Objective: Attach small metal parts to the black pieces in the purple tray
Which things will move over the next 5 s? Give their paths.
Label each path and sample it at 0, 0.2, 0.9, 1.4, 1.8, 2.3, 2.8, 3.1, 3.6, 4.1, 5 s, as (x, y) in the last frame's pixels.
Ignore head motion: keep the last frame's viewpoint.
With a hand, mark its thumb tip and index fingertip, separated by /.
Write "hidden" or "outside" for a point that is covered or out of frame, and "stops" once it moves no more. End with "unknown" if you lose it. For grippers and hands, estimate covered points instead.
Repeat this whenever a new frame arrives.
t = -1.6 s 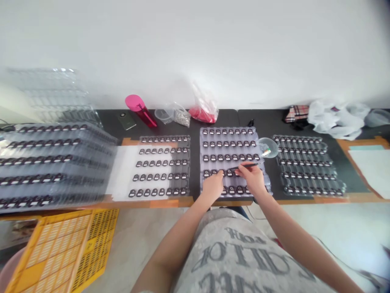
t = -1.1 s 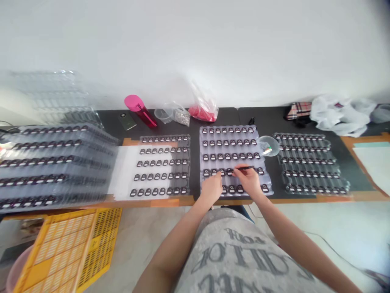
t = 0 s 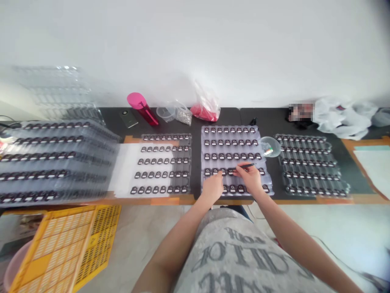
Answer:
black tweezers: (243, 167) (243, 167) (242, 168) (241, 168) (250, 169) (261, 173) (265, 175) (271, 176) (254, 186) (247, 181) (248, 179)
left hand: (221, 178)/(222, 173) (221, 178)/(222, 173) (221, 178)/(221, 173) (223, 182)/(224, 172) (222, 182)/(224, 171) (221, 178)/(222, 170) (222, 179)/(225, 170) (223, 175)/(225, 182) (216, 170)/(229, 177) (219, 171)/(232, 178) (220, 173)/(230, 178)
right hand: (237, 167)/(239, 166) (236, 166)/(239, 165) (235, 169)/(235, 168) (234, 170)/(235, 169) (242, 168)/(244, 167) (252, 172)/(253, 170) (256, 174)/(257, 172) (265, 174)/(267, 173) (246, 188)/(246, 185) (239, 183)/(239, 180) (241, 182)/(241, 179)

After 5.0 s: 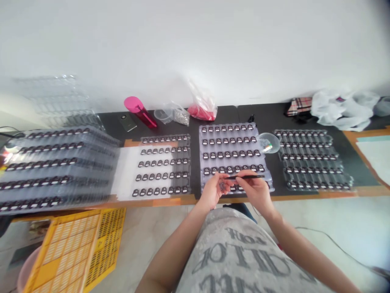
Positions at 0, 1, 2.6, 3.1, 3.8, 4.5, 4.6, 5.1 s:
black tweezers: (246, 177) (248, 176) (245, 170) (235, 165) (233, 166) (230, 166) stops
left hand: (219, 171)/(229, 176) (223, 177)/(224, 181) (215, 177)/(217, 176) (216, 181)/(217, 174) (217, 181)/(216, 173) (218, 182)/(217, 173) (218, 182)/(216, 172) (216, 181)/(215, 170)
right hand: (239, 180)/(239, 177) (243, 178)/(244, 175) (238, 170)/(240, 169) (229, 165)/(231, 164) (226, 165)/(228, 165) (224, 168)/(224, 167) stops

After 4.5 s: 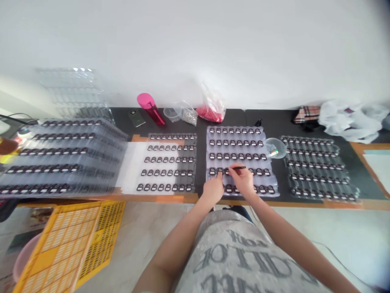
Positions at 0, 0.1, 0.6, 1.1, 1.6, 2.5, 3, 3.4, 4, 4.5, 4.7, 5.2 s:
black tweezers: (236, 168) (236, 168) (235, 169) (251, 171) (255, 172) (256, 175) (242, 178) (247, 176) (260, 173) (249, 183) (237, 184) (249, 187)
left hand: (223, 183)/(222, 174) (223, 183)/(222, 173) (221, 182)/(221, 170) (221, 182)/(221, 170) (221, 182)/(221, 170) (218, 173)/(222, 180) (212, 168)/(227, 177) (218, 170)/(229, 177) (229, 182)/(229, 185) (217, 180)/(219, 184) (209, 179)/(210, 186) (217, 184)/(219, 188)
right hand: (231, 169)/(230, 168) (230, 170)/(229, 169) (231, 170)/(229, 170) (243, 170)/(244, 169) (247, 171)/(250, 170) (251, 176)/(252, 173) (236, 181)/(236, 177) (243, 178)/(244, 176) (254, 176)/(254, 173) (241, 185)/(242, 181) (231, 187)/(234, 182) (241, 191)/(242, 187)

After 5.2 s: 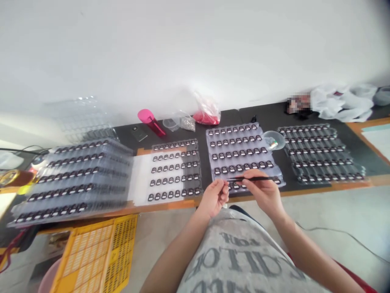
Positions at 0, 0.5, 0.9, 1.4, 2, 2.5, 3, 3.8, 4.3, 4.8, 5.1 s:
black tweezers: (253, 178) (248, 177) (240, 171) (242, 171) (236, 162) (233, 161) (233, 162) (231, 163) (231, 164) (239, 165) (249, 166)
left hand: (223, 181)/(226, 185) (223, 179)/(225, 184) (217, 175)/(219, 180) (221, 176)/(224, 181) (218, 176)/(218, 174) (221, 179)/(219, 173) (220, 178)/(220, 173) (220, 179)/(219, 174) (221, 178)/(218, 172) stops
right hand: (246, 183)/(247, 179) (242, 181)/(242, 178) (234, 174)/(234, 171) (235, 174)/(236, 172) (229, 162)/(231, 162) (226, 163)/(229, 162) (226, 163)/(228, 163) (226, 165)/(226, 165) (226, 167)/(225, 166) (232, 166)/(233, 165) (242, 167)/(243, 166)

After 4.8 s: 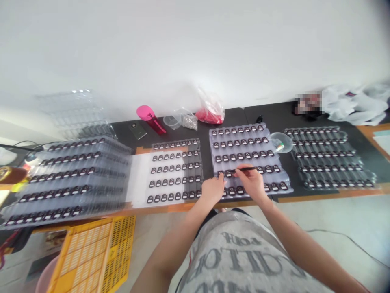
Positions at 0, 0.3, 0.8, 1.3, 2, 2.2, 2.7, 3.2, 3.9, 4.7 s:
black tweezers: (245, 169) (257, 171) (267, 177) (280, 184) (266, 196) (265, 193) (266, 193) (261, 191) (266, 191) (279, 186)
handful of small metal parts: hidden hidden hidden hidden (230, 188) (230, 189) (232, 190) (233, 190) (235, 188) (240, 185)
left hand: (225, 182)/(222, 173) (226, 182)/(221, 172) (225, 182)/(222, 173) (217, 182)/(226, 181) (219, 176)/(234, 175) (220, 176)/(236, 176) (222, 177)/(235, 177) (223, 176)/(236, 177) (227, 174)/(240, 175) (234, 173)/(244, 173)
right hand: (237, 171)/(238, 169) (249, 172)/(250, 170) (258, 177)/(259, 174) (274, 185)/(275, 181) (254, 196)/(252, 193) (254, 194)/(252, 191) (256, 195)/(254, 191) (253, 193)/(251, 192) (257, 193)/(255, 191) (266, 188)/(266, 186)

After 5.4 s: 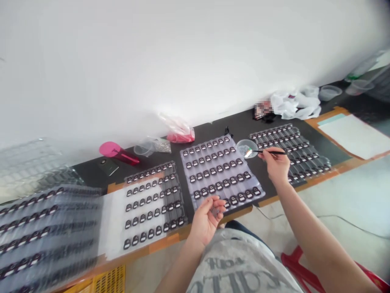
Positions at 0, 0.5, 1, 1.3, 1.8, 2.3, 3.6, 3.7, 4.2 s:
black tweezers: (271, 152) (270, 156) (269, 163) (273, 153) (276, 141) (273, 138) (312, 174) (311, 177) (314, 179)
left hand: (214, 200)/(217, 198) (210, 203)/(211, 206) (204, 198)/(208, 207) (225, 188)/(231, 200) (255, 156)/(260, 164) (245, 139)/(251, 146) (260, 171)/(271, 181) (259, 171)/(271, 183) (262, 175)/(275, 186)
right hand: (265, 151)/(267, 150) (261, 155)/(264, 153) (263, 163)/(267, 162) (267, 152)/(270, 152) (270, 141)/(271, 142) (269, 138)/(269, 138) (300, 181)/(300, 177) (298, 183)/(297, 180) (299, 185)/(298, 184)

